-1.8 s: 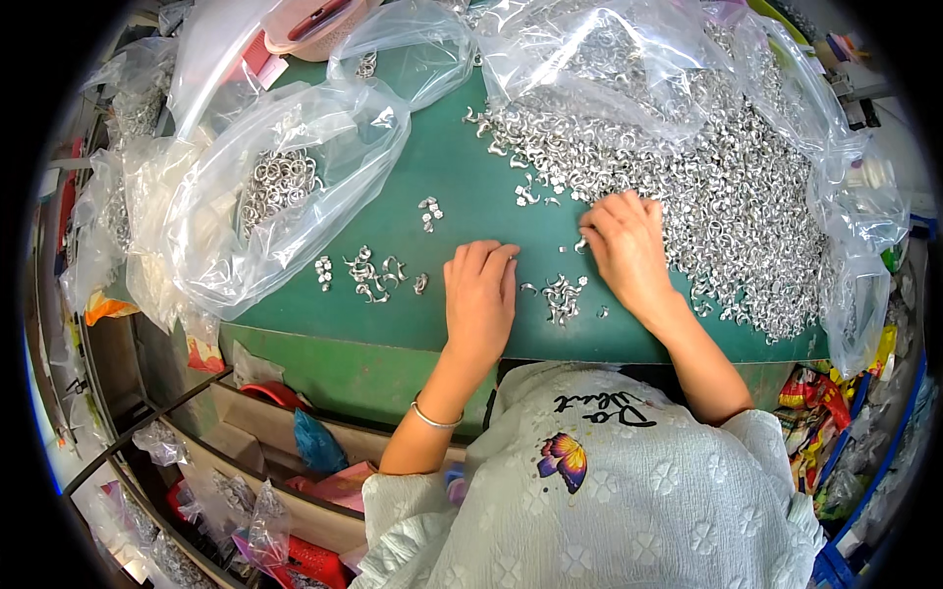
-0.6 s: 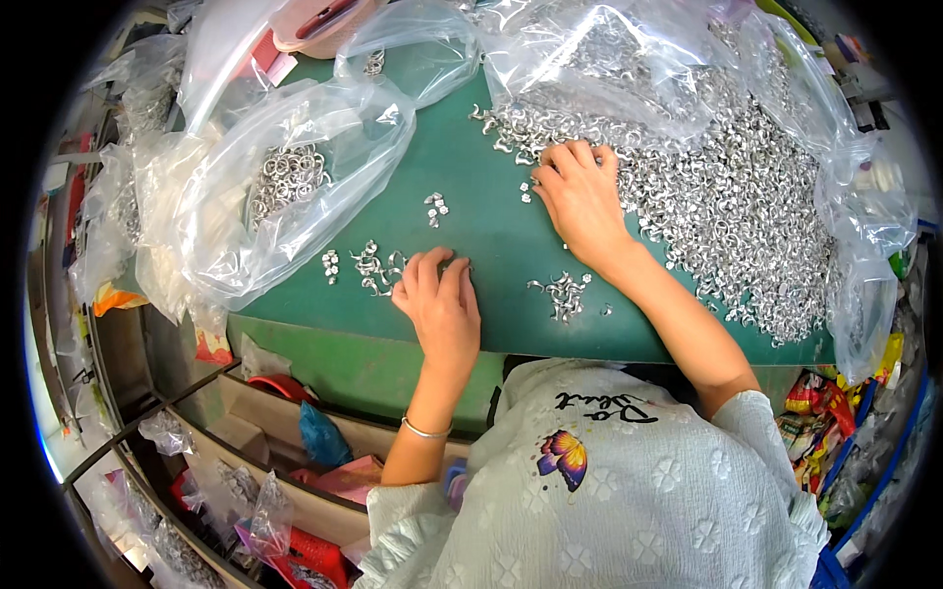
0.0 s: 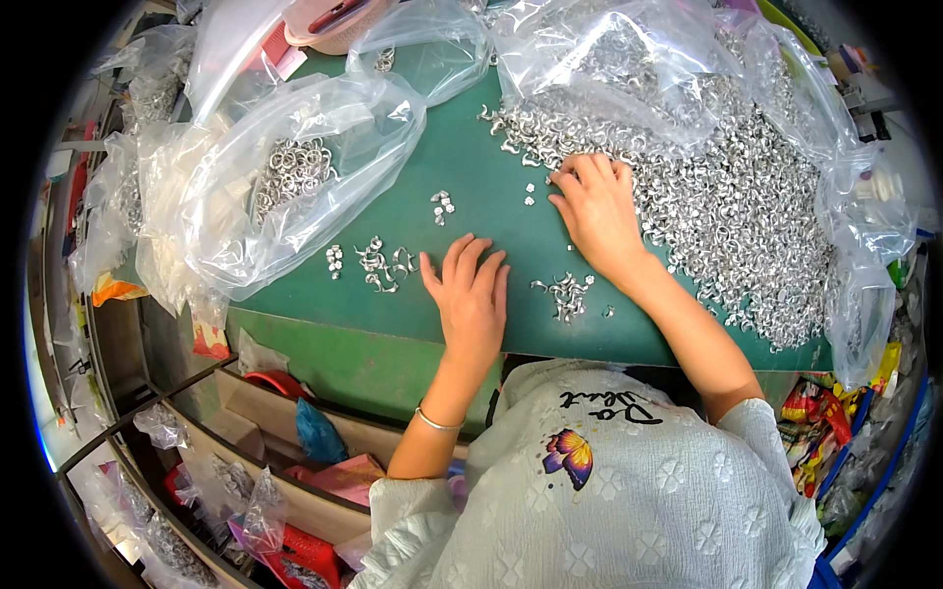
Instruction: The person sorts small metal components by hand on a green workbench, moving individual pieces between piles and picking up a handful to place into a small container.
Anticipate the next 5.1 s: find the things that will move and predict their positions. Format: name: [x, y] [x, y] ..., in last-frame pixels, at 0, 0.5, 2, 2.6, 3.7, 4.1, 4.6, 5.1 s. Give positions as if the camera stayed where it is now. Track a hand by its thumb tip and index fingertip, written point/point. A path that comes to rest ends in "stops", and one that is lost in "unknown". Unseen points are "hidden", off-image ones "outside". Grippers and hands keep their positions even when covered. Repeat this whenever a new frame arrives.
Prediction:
curved silver metal piece: hidden hidden [591, 240] [588, 241] [575, 253] [520, 236] [518, 244] [464, 252]
left hand: [501, 272]/[499, 255] [468, 281]/[447, 255] [489, 303]/[474, 278] [551, 307]/[549, 278] [553, 266]/[550, 260] [495, 250]/[498, 237] [523, 266]/[533, 253] [461, 274]/[461, 261]
right hand: [554, 195]/[557, 187] [531, 242]/[530, 236] [479, 251]/[480, 240] [604, 256]/[590, 243] [589, 251]/[593, 246] [528, 228]/[532, 224] [568, 281]/[562, 268] [525, 259]/[529, 252]

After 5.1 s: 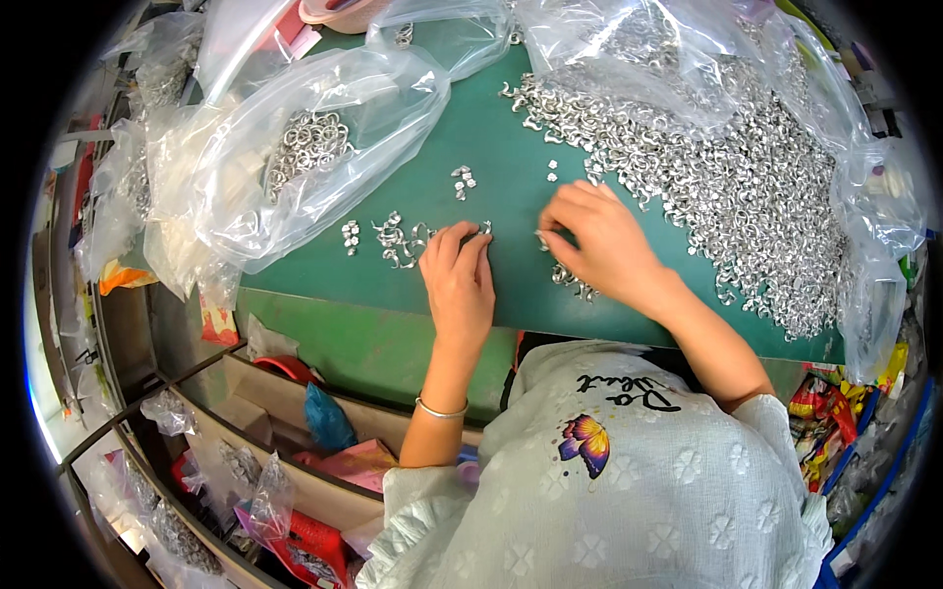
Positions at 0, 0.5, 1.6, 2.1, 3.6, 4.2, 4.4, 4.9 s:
curved silver metal piece: hidden hidden hidden hidden [554, 225] [547, 236] [547, 239] [472, 234]
left hand: [482, 251]/[482, 237] [483, 234]/[474, 225] [517, 198]/[522, 174] [524, 205]/[521, 178] [545, 252]/[548, 231] [537, 239]/[541, 226] [540, 251]/[539, 237] [470, 249]/[465, 243]
right hand: [548, 236]/[553, 229] [584, 187]/[581, 176] [619, 197]/[611, 173] [581, 183]/[583, 164] [556, 214]/[556, 211] [575, 234]/[567, 215] [594, 260]/[585, 245] [566, 238]/[554, 227]

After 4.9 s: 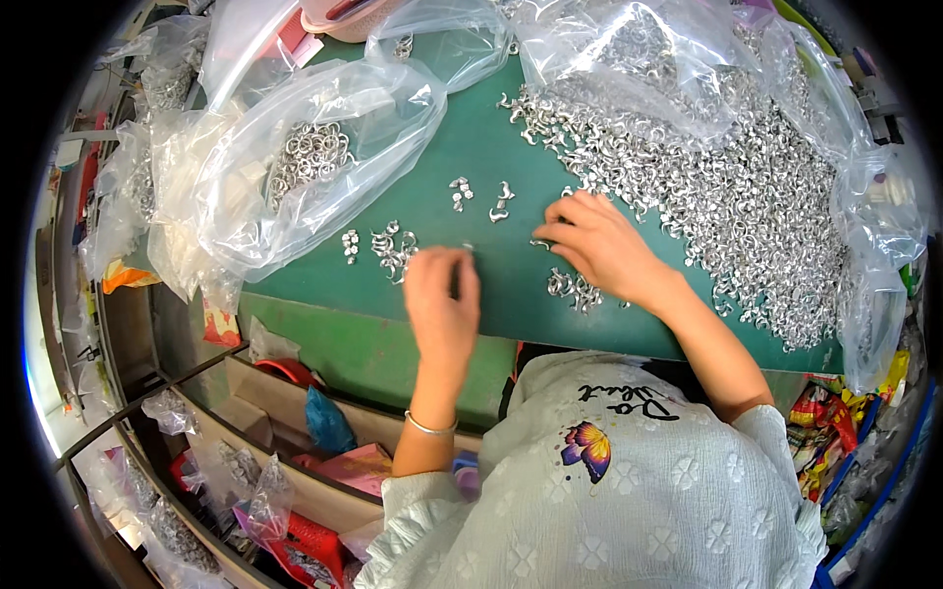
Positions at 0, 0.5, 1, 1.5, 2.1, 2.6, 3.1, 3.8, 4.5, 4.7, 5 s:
left hand: [466, 262]/[460, 256] [492, 242]/[492, 207] [503, 205]/[519, 169] [506, 155]/[503, 145] [541, 264]/[540, 253] [488, 177]/[486, 162] [522, 275]/[517, 260] [516, 284]/[513, 264] [458, 260]/[453, 246] [429, 245]/[420, 228] [526, 205]/[525, 168]
right hand: [560, 250]/[548, 239] [537, 171]/[532, 132] [543, 209]/[531, 175] [542, 172]/[531, 144] [538, 169]/[535, 154] [536, 181]/[535, 176] [555, 264]/[551, 256] [549, 274]/[547, 269] [571, 193]/[560, 164] [605, 187]/[599, 152] [582, 173]/[580, 152]

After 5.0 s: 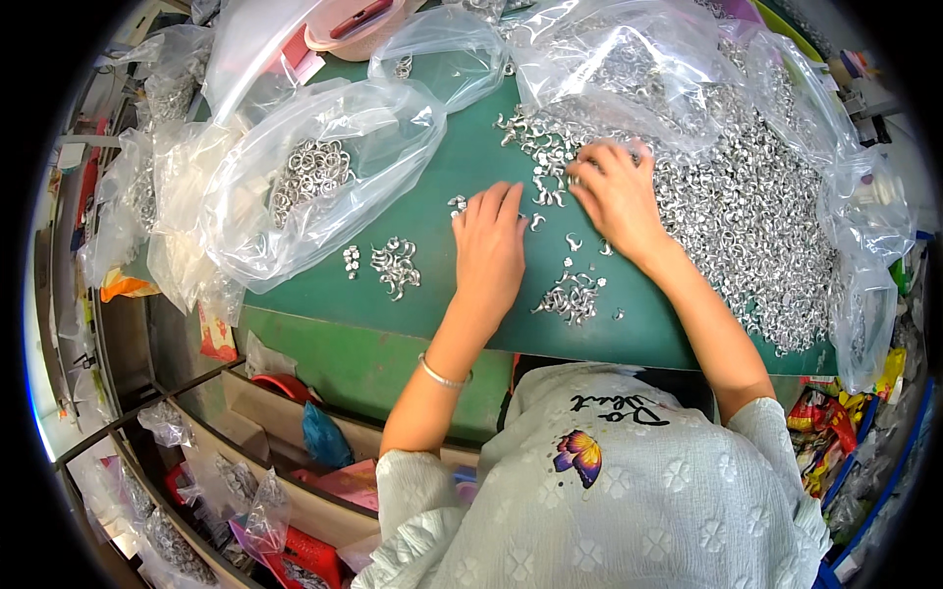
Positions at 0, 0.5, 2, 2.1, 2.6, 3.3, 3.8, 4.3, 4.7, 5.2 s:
left hand: [522, 221]/[522, 186] [508, 241]/[503, 221] [527, 264]/[530, 240] [532, 289]/[536, 264] [498, 221]/[498, 201] [507, 243]/[504, 219] [506, 249]/[506, 217] [541, 214]/[541, 210] [550, 288]/[556, 277] [517, 245]/[518, 214]
right hand: [577, 190]/[574, 170] [564, 196]/[562, 161] [563, 248]/[564, 243] [567, 276]/[568, 274] [529, 214]/[529, 204] [582, 215]/[575, 201] [581, 210]/[581, 199] [605, 214]/[604, 202] [606, 263]/[605, 250] [587, 202]/[587, 193]

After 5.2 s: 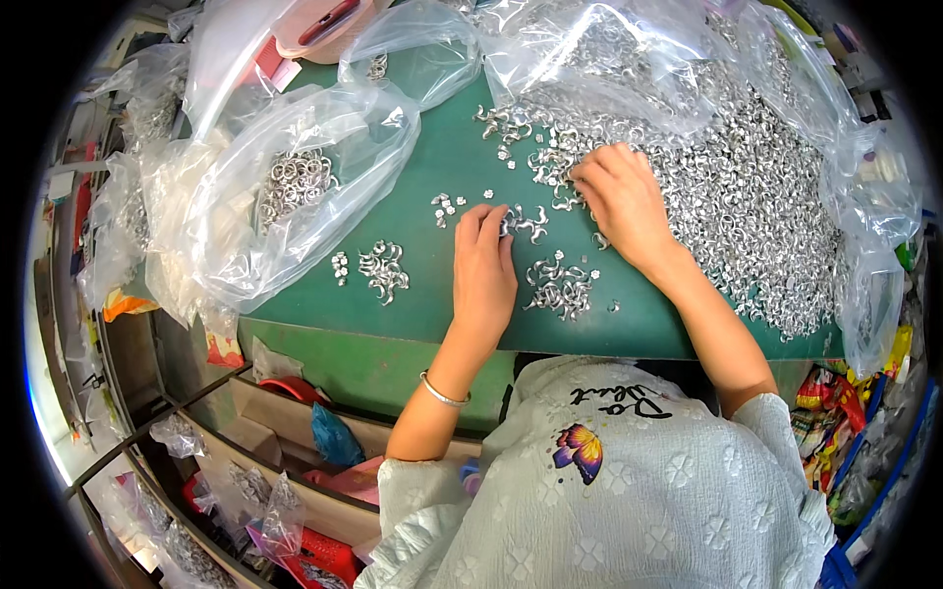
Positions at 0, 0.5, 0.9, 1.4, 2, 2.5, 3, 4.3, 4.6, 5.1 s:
left hand: [507, 239]/[504, 207] [544, 192]/[550, 166] [546, 218]/[553, 195] [555, 173]/[565, 142] [538, 161]/[541, 133] [531, 216]/[549, 203] [503, 166]/[509, 148] [528, 216]/[523, 197] [535, 254]/[538, 228] [503, 194]/[506, 165]
right hand: [576, 190]/[575, 182] [571, 162]/[569, 148] [611, 218]/[608, 163] [608, 129]/[612, 116] [614, 185]/[616, 161] [595, 224]/[584, 197] [551, 178]/[555, 169] [561, 203]/[559, 195] [580, 256]/[582, 255] [561, 186]/[553, 170]

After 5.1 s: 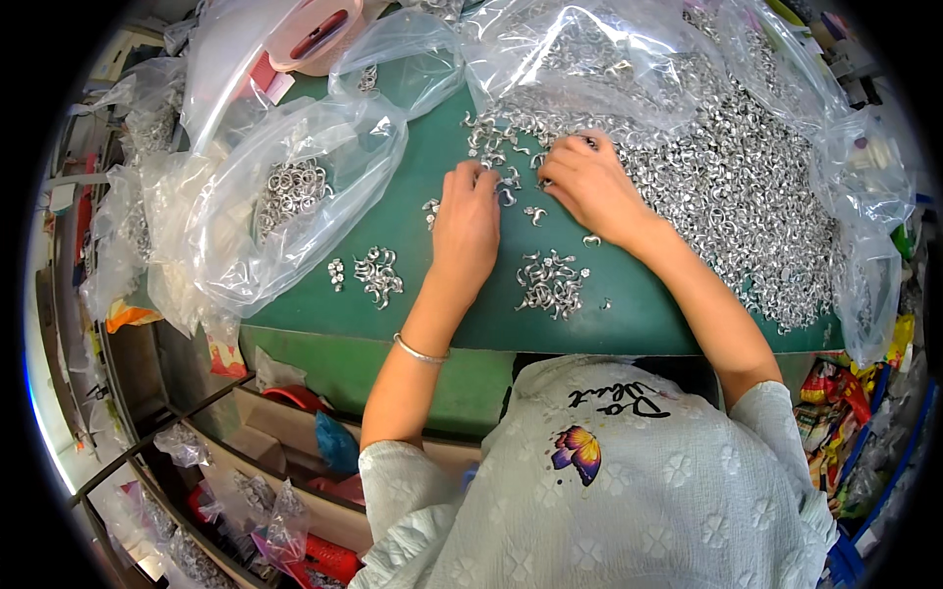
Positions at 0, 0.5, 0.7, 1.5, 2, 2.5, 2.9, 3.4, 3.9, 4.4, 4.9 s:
handful of small silver parts: hidden hidden hidden hidden hidden hidden [494, 225] [594, 260] [599, 257] hidden hidden
left hand: [494, 198]/[495, 170] [478, 207]/[476, 176] [511, 242]/[510, 217] [545, 268]/[546, 255] [545, 261]/[547, 247] [555, 261]/[558, 246] [450, 231]/[442, 223] [502, 235]/[501, 213] [487, 249]/[482, 230] [491, 255]/[483, 235] [498, 230]/[498, 187]
right hand: [551, 188]/[542, 173] [580, 175]/[572, 167] [567, 222]/[563, 218] [592, 282]/[588, 269] [577, 231]/[577, 219] [589, 231]/[585, 218] [499, 233]/[495, 224] [595, 277]/[592, 263] [599, 276]/[599, 267] unknown

